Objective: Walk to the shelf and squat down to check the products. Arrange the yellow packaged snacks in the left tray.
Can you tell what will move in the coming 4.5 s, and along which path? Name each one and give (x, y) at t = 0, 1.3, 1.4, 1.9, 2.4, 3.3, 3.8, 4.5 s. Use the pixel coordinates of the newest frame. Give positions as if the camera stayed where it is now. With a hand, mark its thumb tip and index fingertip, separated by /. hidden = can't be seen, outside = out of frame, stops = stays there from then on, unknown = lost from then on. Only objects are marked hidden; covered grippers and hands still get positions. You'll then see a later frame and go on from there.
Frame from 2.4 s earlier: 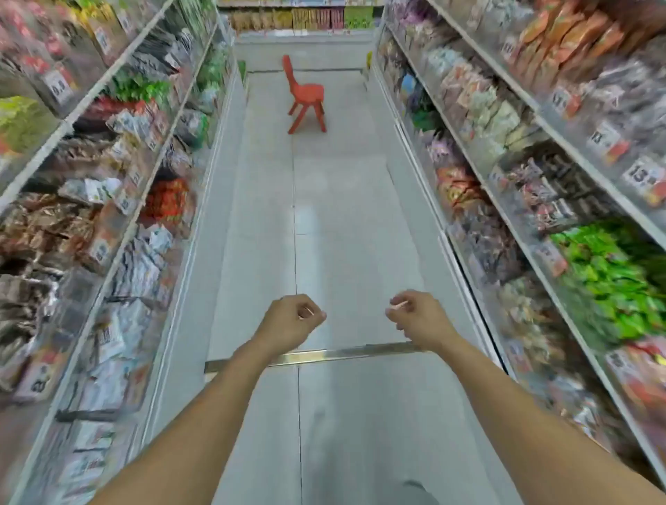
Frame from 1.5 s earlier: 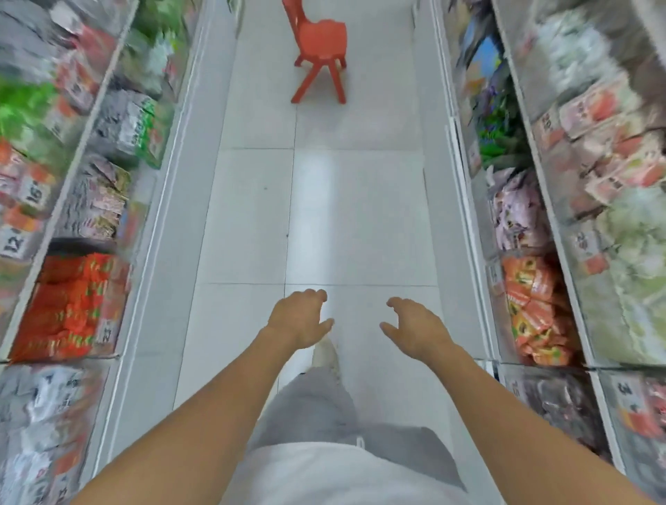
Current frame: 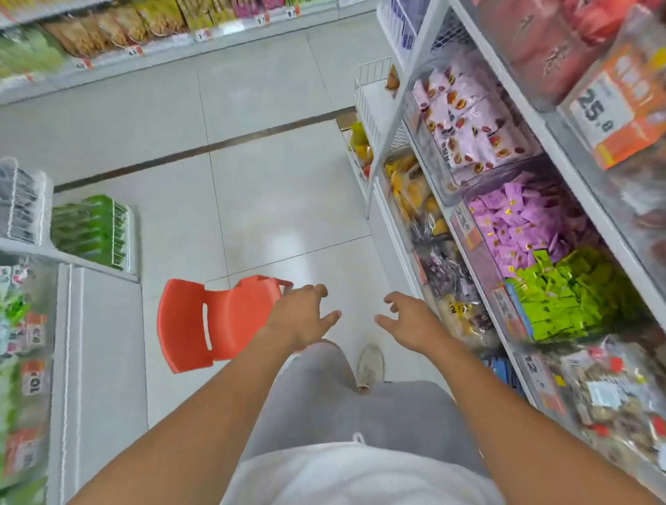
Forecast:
clear plastic snack bin: (412, 198) (412, 198) (412, 198) (412, 198) (412, 195) (395, 201) (385, 201) (389, 202)
yellow dried mango packet: hidden (442, 224) (442, 224) (442, 224) (442, 224) (442, 224) (442, 224) (417, 181)
left hand: (338, 310)/(323, 291) (409, 238)/(417, 233) (408, 239)/(419, 233) (410, 237)/(407, 230) (409, 236)/(411, 235) (374, 209)/(374, 205) (364, 211)/(364, 204) (372, 181)/(387, 169)
right hand: (376, 315)/(386, 299) (417, 251)/(424, 251) (416, 253)/(422, 251) (419, 264)/(417, 258) (409, 251)/(410, 244) (378, 222)/(379, 225) (380, 211)/(398, 210) (390, 190)/(397, 178)

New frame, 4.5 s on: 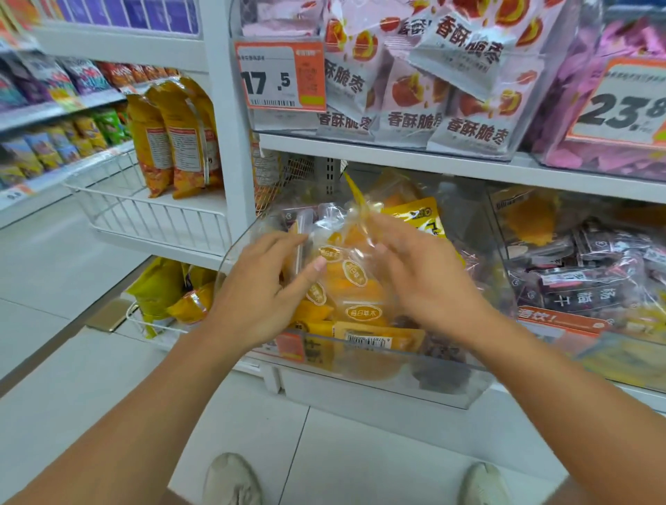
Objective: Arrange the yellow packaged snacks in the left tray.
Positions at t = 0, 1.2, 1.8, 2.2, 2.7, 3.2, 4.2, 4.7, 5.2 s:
yellow dried mango packet: (361, 224) (393, 258) (410, 198) (407, 243) (463, 236) outside (652, 244) (631, 222) (660, 242)
yellow dried mango packet: (299, 245) (297, 260) (395, 252) (401, 262) (571, 257) outside outside outside outside
left hand: (327, 262)/(311, 235) (256, 206)/(261, 214) (372, 193)/(364, 205) (376, 180)/(379, 195) (512, 238)/(487, 204) (609, 334)/(604, 281) (626, 317)/(603, 310) (592, 311)/(587, 312) (597, 318)/(594, 309)
right hand: (375, 246)/(359, 218) (434, 240)/(448, 277) (460, 205)/(441, 220) (427, 246)/(419, 235) (543, 270)/(512, 254) outside outside (639, 264)/outside outside

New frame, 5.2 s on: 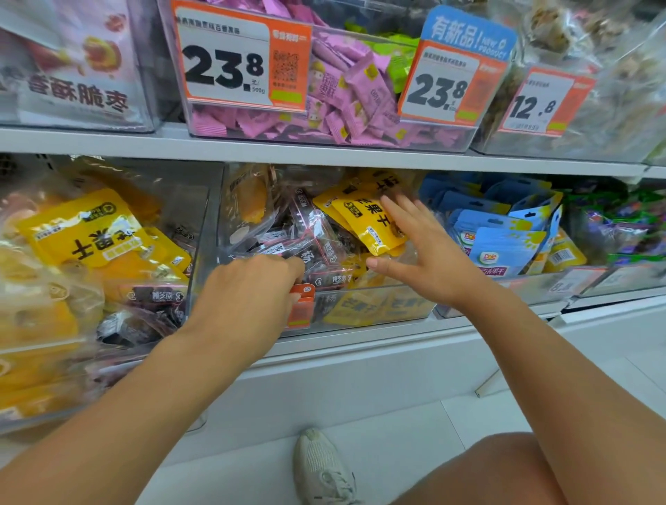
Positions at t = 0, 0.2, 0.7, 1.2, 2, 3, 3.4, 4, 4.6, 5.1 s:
yellow dried mango packet: (338, 201) (338, 201) (320, 186) (362, 187) stops
yellow dried mango packet: (373, 221) (381, 223) (359, 203) (376, 224) (376, 224) (376, 224) (376, 224) (376, 224) (376, 224) hidden
yellow dried mango packet: hidden hidden hidden hidden outside outside outside outside (55, 203) (274, 194)
yellow dried mango packet: hidden hidden hidden hidden hidden outside outside (101, 313) (105, 296) (282, 250)
left hand: (300, 284)/(299, 275) (305, 281)/(298, 271) (336, 243)/(330, 187) (358, 238)/(348, 192) (257, 280)/(258, 244) outside outside outside/(33, 266) outside (280, 290)/(250, 192)
right hand: (368, 259)/(386, 193) (375, 251)/(395, 197) (347, 230)/(362, 186) (393, 233)/(394, 211) (288, 258)/(277, 253) outside outside (92, 268)/(82, 267) (121, 230)/(125, 224) (326, 209)/(304, 208)

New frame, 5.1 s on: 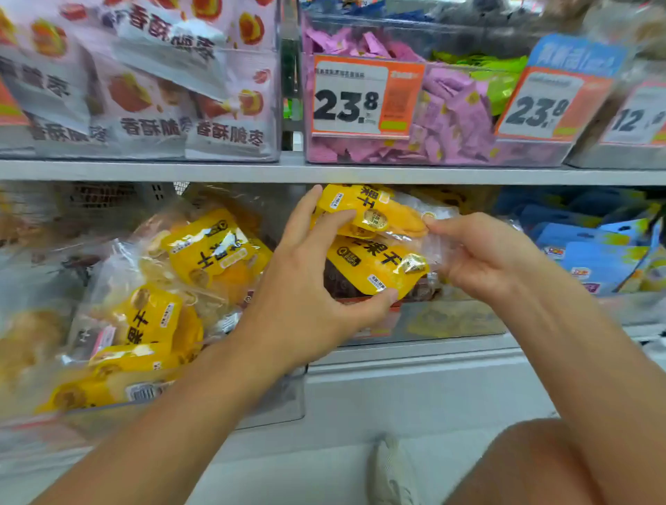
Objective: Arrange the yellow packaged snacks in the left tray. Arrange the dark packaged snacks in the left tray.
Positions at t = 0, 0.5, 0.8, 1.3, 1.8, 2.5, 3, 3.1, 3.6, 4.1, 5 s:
clear plastic snack bin: (146, 323) (146, 323) (146, 323) (146, 323) (146, 323) (158, 355) (171, 331) stops
yellow dried mango packet: (375, 211) (460, 224) (459, 221) (455, 226) (455, 226) hidden hidden hidden hidden hidden hidden
yellow dried mango packet: (380, 262) (458, 259) (458, 264) (458, 264) (458, 264) hidden hidden hidden hidden hidden hidden
yellow dried mango packet: (151, 323) (151, 323) (151, 323) (151, 323) (151, 323) (151, 323) (112, 342) (119, 342) (227, 282) (145, 291) (145, 291)
yellow dried mango packet: hidden hidden hidden hidden hidden hidden hidden hidden (109, 358) (109, 358) (126, 343)
dark snack packet in clear wrap: hidden hidden hidden hidden hidden hidden (34, 353) (47, 352) (69, 351) hidden hidden
left hand: (396, 299)/(364, 211) (454, 245)/(434, 218) (454, 238)/(428, 220) (455, 249)/(437, 216) (114, 353)/(121, 324) (93, 444)/(50, 438) (81, 398)/(62, 326) (100, 386)/(80, 316) (105, 366)/(82, 329) (89, 341)/(38, 336) (140, 323)/(151, 335)
right hand: (421, 225)/(400, 224) (504, 204)/(511, 214) (497, 209)/(519, 202) (503, 218)/(522, 197) (175, 346)/(244, 327) (135, 438)/(171, 414) (108, 380)/(119, 335) (126, 365)/(135, 339) (225, 270)/(256, 268) (108, 344)/(104, 290) (159, 274)/(148, 260)

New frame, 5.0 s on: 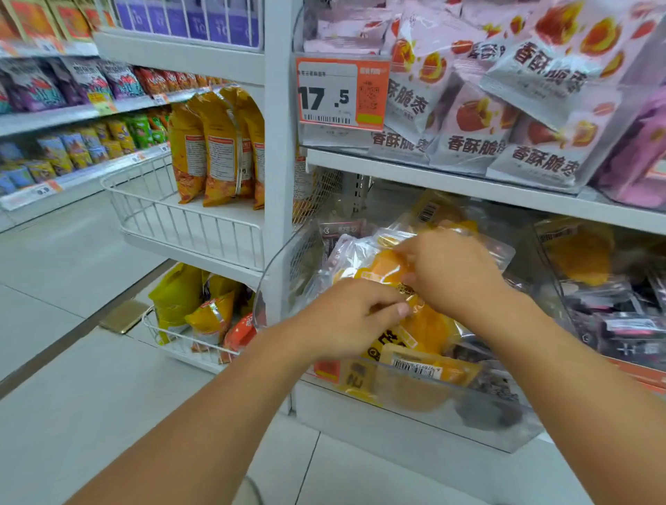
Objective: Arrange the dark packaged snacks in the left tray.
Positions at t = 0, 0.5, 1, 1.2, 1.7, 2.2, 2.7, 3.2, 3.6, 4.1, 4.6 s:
yellow dried mango packet: (401, 323) (372, 325) (357, 325) stops
dark snack packet in clear wrap: hidden (327, 239) (334, 244) (327, 243) (325, 249) (333, 245) (329, 221) (332, 234) (340, 238) (340, 230) (340, 230)
left hand: (401, 308)/(401, 321) (354, 313)/(365, 296) (355, 286)/(336, 258) (322, 247)/(317, 219) (313, 261)/(301, 214) (307, 265)/(323, 231) (332, 251)/(333, 222) (328, 252)/(322, 224) (327, 256)/(329, 231) (320, 246)/(325, 236) (315, 254)/(326, 241)
right hand: (409, 269)/(400, 254) (324, 240)/(347, 239) (345, 236)/(342, 237) (343, 236)/(352, 241) (341, 244)/(342, 233) (345, 226)/(356, 227) (321, 238)/(322, 218) (341, 243)/(336, 218) (333, 232)/(341, 234) (341, 212)/(347, 224) (343, 205)/(346, 204)

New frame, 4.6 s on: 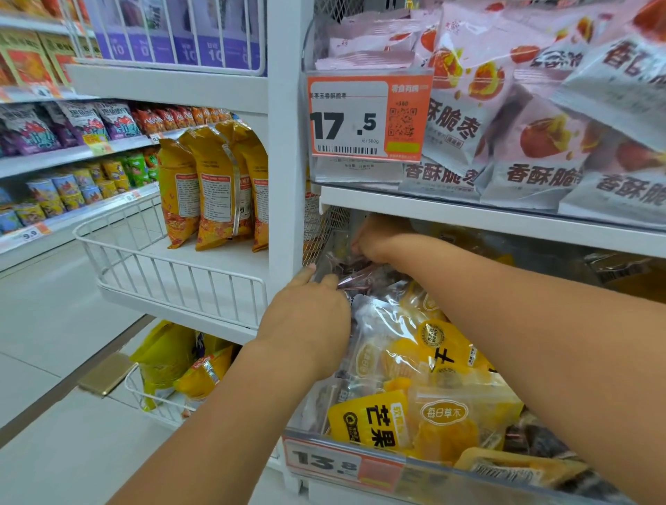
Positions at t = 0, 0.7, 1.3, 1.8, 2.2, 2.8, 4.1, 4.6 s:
yellow dried mango packet: (406, 422) (406, 422) (406, 422) (406, 422) (422, 409) (450, 403) (498, 458) (498, 458)
dark snack packet in clear wrap: hidden hidden hidden hidden outside outside outside (497, 350)
left hand: (332, 310)/(343, 292) (339, 312)/(340, 291) (340, 312)/(334, 295) (346, 300)/(353, 298) (422, 425)/(346, 356) (467, 393)/(359, 336) (514, 446)/(410, 302) (433, 466)/(388, 305)
right hand: (358, 245)/(360, 243) (351, 251)/(358, 247) (349, 270)/(364, 258) (365, 287)/(371, 284) (484, 386)/(495, 385) (596, 466)/(539, 418) (662, 280)/(652, 264) (485, 268)/(491, 258)

